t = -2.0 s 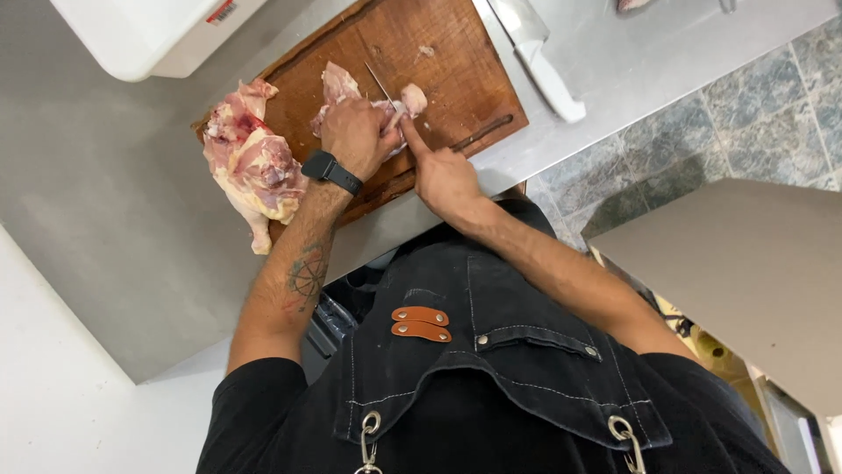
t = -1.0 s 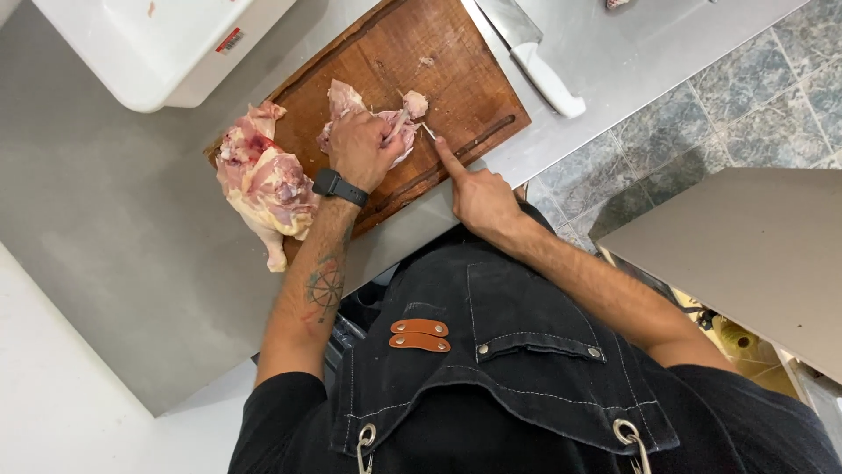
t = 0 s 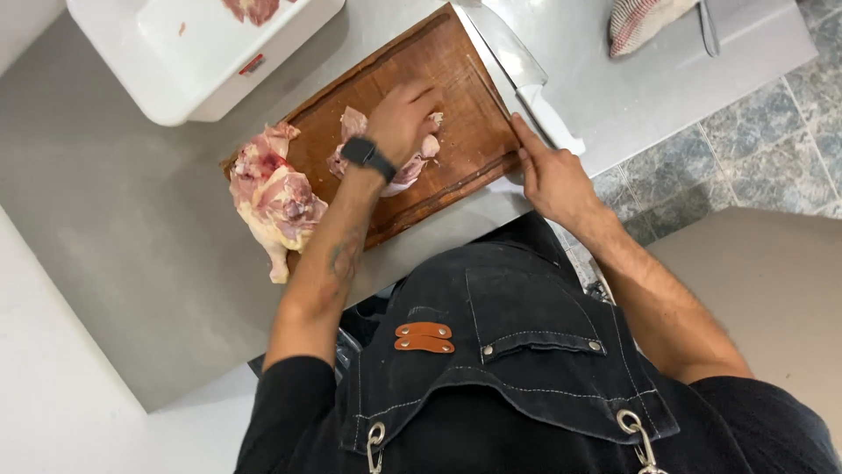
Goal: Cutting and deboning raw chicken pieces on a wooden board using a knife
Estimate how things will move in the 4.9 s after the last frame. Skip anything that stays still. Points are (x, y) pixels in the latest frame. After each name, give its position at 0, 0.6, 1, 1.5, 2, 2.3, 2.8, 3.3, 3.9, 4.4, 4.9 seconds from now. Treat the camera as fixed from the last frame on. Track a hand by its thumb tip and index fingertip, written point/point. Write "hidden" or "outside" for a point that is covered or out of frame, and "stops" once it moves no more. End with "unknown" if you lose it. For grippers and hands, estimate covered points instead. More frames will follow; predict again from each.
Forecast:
black-handled boning knife: (507, 113) (608, 81) (634, 65) (594, 42) (594, 42) (594, 42) (594, 42) (566, 57) (444, 132) (414, 144) (404, 158)
skinless chicken leg: (395, 165) (395, 165) (395, 165) (395, 165) (395, 165) (377, 160) (380, 157) (394, 138) (398, 148) (394, 145) (390, 146)
small chicken scrap: (440, 65) (447, 19) hidden hidden hidden hidden hidden hidden hidden hidden hidden
left hand: (436, 126)/(445, 94) outside/(446, 1) outside (404, 73)/(381, 55) (351, 180)/(327, 185) (371, 171)/(360, 188) (379, 160)/(332, 162) (388, 148)/(361, 140) (382, 151)/(375, 146) (376, 153)/(373, 147) (376, 155)/(373, 150)
right hand: (523, 155)/(514, 115) (623, 107)/(614, 64) (654, 92)/(660, 41) (562, 52)/(556, 13) (374, 123)/outside (567, 115)/(518, 58) (572, 130)/(568, 86) (573, 110)/(578, 66) (470, 160)/(459, 132) (460, 158)/(441, 157) (447, 174)/(431, 172)

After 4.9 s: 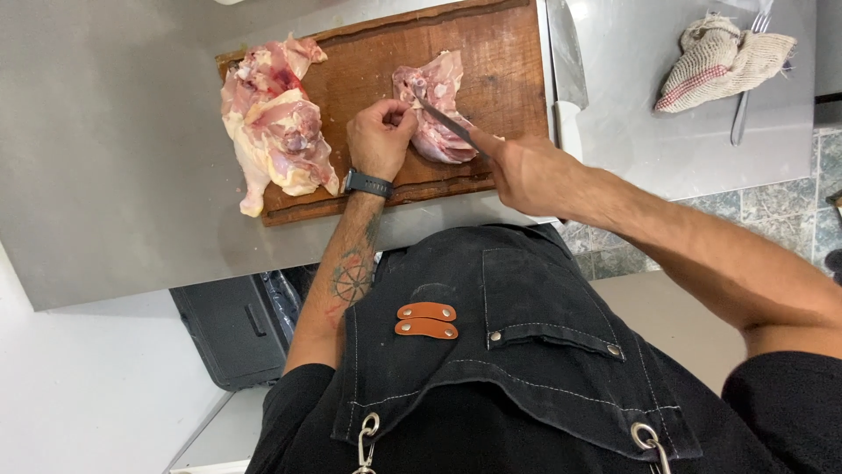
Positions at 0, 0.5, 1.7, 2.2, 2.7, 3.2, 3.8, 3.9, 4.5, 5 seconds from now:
black-handled boning knife: (463, 133) (469, 144) (470, 155) (454, 154) (472, 153) (485, 162) (451, 164) (444, 159) (522, 169) (565, 127)
skinless chicken leg: (435, 112) (436, 113) (432, 113) (435, 115) (435, 119) (434, 119) (433, 119) (433, 117) (431, 117) (460, 108)
left hand: (413, 115)/(411, 108) (411, 115)/(409, 109) (412, 135)/(418, 130) (422, 145)/(418, 132) (420, 140)/(418, 134) (425, 150)/(430, 139) (426, 151)/(428, 147) (427, 152)/(428, 145) (424, 153)/(426, 144) (434, 109)/(420, 123)
right hand: (500, 166)/(479, 157) (494, 178)/(490, 183) (500, 199)/(484, 166) (464, 179)/(453, 149) (516, 193)/(497, 183) (527, 205)/(501, 168) (484, 212)/(459, 171) (479, 209)/(454, 168) (583, 205)/(530, 169) (608, 181)/(587, 135)

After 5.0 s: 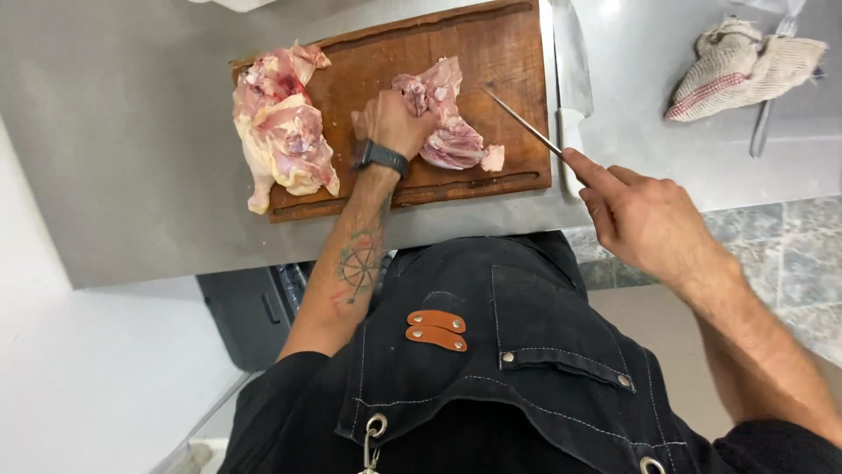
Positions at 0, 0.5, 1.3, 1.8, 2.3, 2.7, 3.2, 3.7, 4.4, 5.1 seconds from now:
black-handled boning knife: (547, 142) (596, 142) (605, 150) (520, 143) (550, 97) (496, 148) (445, 104) (447, 102) (479, 166) (421, 211)
skinless chicken leg: (442, 121) (437, 119) (416, 136) (430, 134) (430, 132) (430, 135) (426, 138) (427, 133) (413, 131) (404, 138)
left hand: (430, 117)/(415, 131) (420, 111)/(405, 115) (414, 119)/(406, 103) (422, 126)/(419, 116) (421, 121)/(417, 118) (418, 119)/(413, 114) (420, 122)/(417, 114) (419, 117)/(414, 116) (399, 98)/(398, 101) (372, 96)/(368, 98)
right hand: (591, 198)/(571, 150) (628, 192)/(609, 160) (632, 192)/(614, 164) (547, 165)/(531, 153) (568, 147)/(554, 122) (519, 172)/(505, 160) (464, 123)/(447, 113) (474, 121)/(459, 115) (493, 193)/(489, 157) (444, 241)/(409, 204)

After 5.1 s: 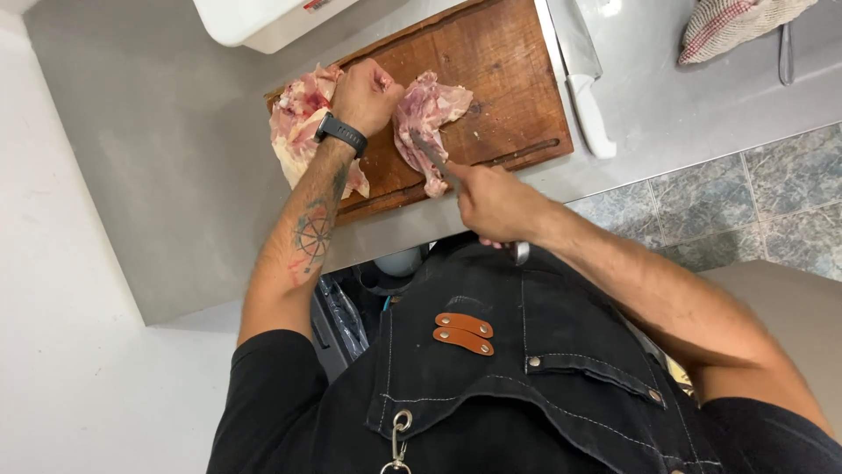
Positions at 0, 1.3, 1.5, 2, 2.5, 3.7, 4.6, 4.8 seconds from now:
black-handled boning knife: (446, 171) (429, 169) (427, 181) (402, 135) (413, 170) (429, 178) (423, 177) (435, 186)
skinless chicken leg: (424, 125) (417, 125) (413, 126) (407, 135) (409, 130) (411, 136) stops
left hand: (389, 91)/(386, 92) (374, 108)/(376, 108) (370, 112)/(371, 112) (372, 138)/(367, 134) (369, 130)/(364, 127) (364, 140)/(361, 134) (366, 156)/(364, 151) (363, 154)/(362, 149)
right hand: (473, 194)/(435, 170) (445, 224)/(433, 170) (453, 225)/(439, 181) (438, 148)/(408, 127) (435, 209)/(418, 173) (457, 222)/(443, 191) (456, 215)/(434, 181) (466, 228)/(447, 195)

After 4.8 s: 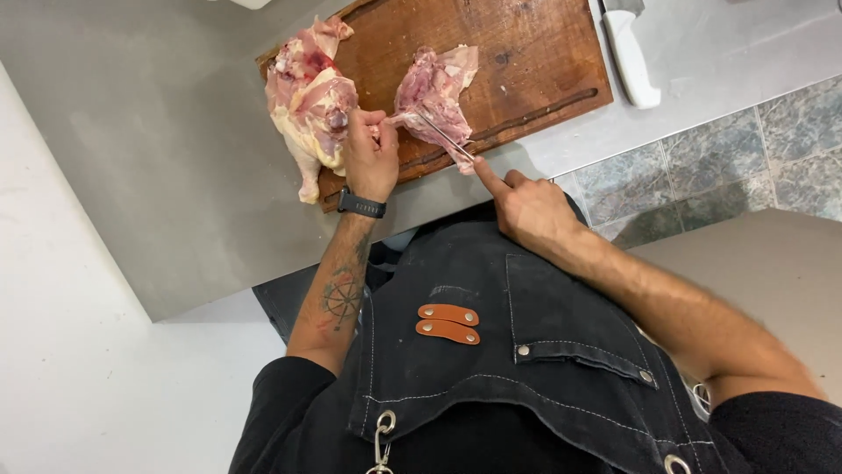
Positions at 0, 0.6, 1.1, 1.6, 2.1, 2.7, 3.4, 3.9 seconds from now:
black-handled boning knife: (466, 154) (520, 163) (576, 135) (649, 73) (656, 15) (555, 68) (509, 88) (469, 42)
skinless chicken leg: (434, 100) (442, 99) (448, 80) (451, 56) (451, 52) (433, 56) stops
left hand: (382, 123)/(381, 117) (427, 115)/(426, 119) (435, 94)/(429, 92) (450, 86)/(431, 77) (476, 72)/(461, 73) (459, 72)/(448, 71) (456, 76)/(446, 75) (455, 67)/(448, 75)
right hand: (503, 199)/(479, 163) (545, 207)/(534, 167) (595, 178)/(589, 134) (676, 108)/(663, 71) (685, 49)/(668, 12) (603, 93)/(577, 83) (543, 114)/(522, 101) (510, 66)/(487, 55)

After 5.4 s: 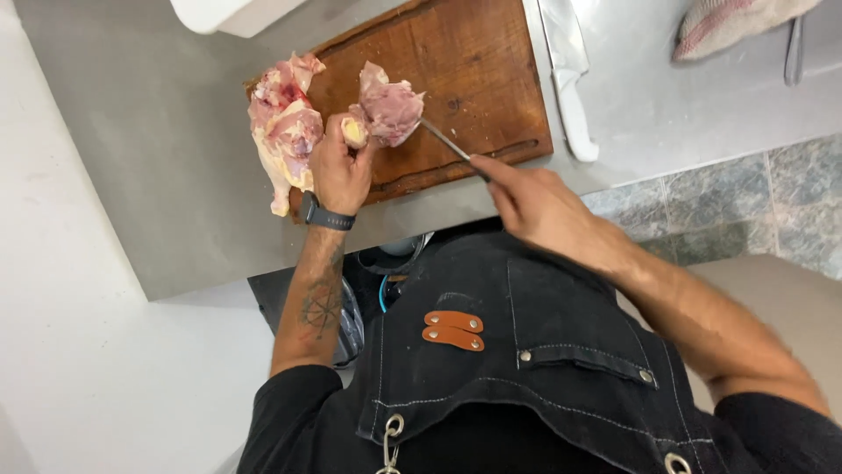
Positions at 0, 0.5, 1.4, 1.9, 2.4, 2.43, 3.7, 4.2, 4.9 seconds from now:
black-handled boning knife: (464, 155) (470, 147) (455, 151) (425, 134) (442, 156) (441, 156) (414, 121) (424, 134) (427, 128)
skinless chicken leg: (387, 109) (414, 83) (411, 88) (413, 92) (403, 92) (403, 92) (417, 100) stops
left hand: (366, 135)/(359, 126) (425, 151)/(421, 151) (389, 150)/(395, 147) (409, 159)/(427, 167) (402, 145)/(384, 139) (395, 135)/(375, 119) (392, 140)/(374, 149) (390, 139)/(372, 148) (388, 137)/(365, 146)
right hand: (495, 191)/(471, 161) (491, 185)/(477, 150) (475, 195)/(460, 156) (448, 187)/(433, 141) (458, 198)/(451, 163) (456, 196)/(450, 161) (479, 149)/(449, 134) (466, 172)/(437, 142) (458, 147)/(431, 125)

